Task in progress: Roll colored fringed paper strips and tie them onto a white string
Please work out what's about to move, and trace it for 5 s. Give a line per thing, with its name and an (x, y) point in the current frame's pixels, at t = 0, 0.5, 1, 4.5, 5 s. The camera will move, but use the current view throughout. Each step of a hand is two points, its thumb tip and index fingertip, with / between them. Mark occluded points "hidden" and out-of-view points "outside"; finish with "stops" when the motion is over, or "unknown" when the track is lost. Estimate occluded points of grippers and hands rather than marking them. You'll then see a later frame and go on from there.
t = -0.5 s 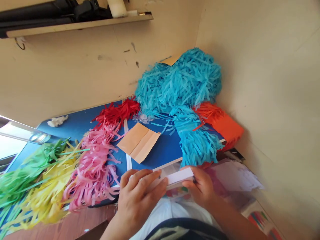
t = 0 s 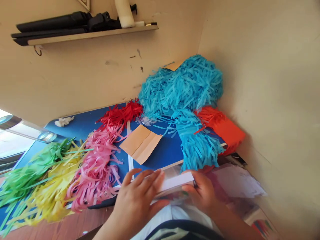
stack of white paper: (173, 183) (179, 182) (180, 187) hidden hidden
tan paper sheet: (141, 143) (141, 143) (141, 143) (141, 143) (157, 166)
left hand: (166, 200)/(165, 175) (172, 194)/(169, 180) (171, 200)/(164, 174) (153, 164)/(153, 162) (153, 195)/(156, 191)
right hand: (183, 185)/(181, 178) (195, 188)/(189, 169) (195, 190)/(194, 167) (224, 186)/(221, 192) (167, 170)/(163, 166)

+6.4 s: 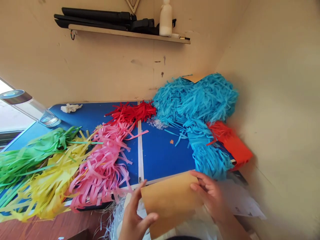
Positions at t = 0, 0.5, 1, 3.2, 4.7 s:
tan paper sheet: (171, 201) (174, 204) (174, 193) (187, 223) (182, 205)
left hand: (155, 210)/(146, 187) (156, 213)/(152, 193) (156, 205)/(158, 196) outside unknown
right hand: (191, 184)/(188, 172) (193, 187)/(188, 180) (191, 192)/(188, 186) (218, 223)/(215, 222) (204, 198)/(207, 210)

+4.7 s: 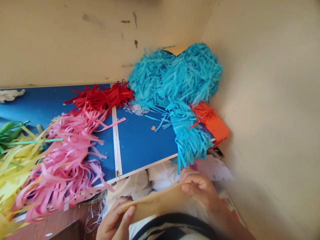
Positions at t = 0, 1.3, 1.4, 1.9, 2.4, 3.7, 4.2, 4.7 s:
tan paper sheet: (156, 202) (146, 206) (145, 206) (145, 209) (150, 211) (153, 214) (158, 208) (156, 211)
right hand: (182, 186)/(186, 195) (152, 206)/(159, 212) (151, 207)/(157, 212) (150, 207)/(157, 210) (155, 203)/(162, 208) (183, 184)/(184, 193) (183, 211)/(176, 187) (180, 199)/(179, 202)

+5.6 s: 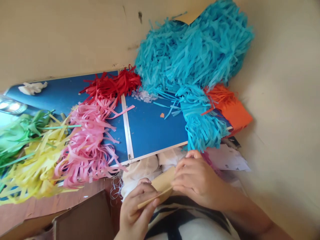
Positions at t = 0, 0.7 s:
left hand: (156, 200)/(162, 198) (153, 192)/(158, 193)
right hand: (171, 186)/(175, 191) (177, 178)/(182, 183)

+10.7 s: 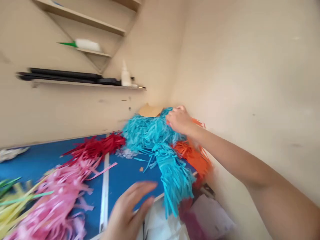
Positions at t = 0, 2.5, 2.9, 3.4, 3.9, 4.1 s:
orange fringed paper strip: (194, 141) (126, 188) (127, 195) (126, 195) (128, 192) (128, 192)
left hand: (153, 203)/(158, 190) (107, 203)/(119, 189) (124, 212)/(133, 199) (114, 197)/(115, 200) (118, 188)/(114, 199) (119, 188)/(113, 198)
right hand: (169, 120)/(168, 121) (151, 174)/(153, 169) (140, 205)/(135, 202) (133, 187)/(135, 190) (137, 185)/(138, 187) (138, 184)/(139, 186)

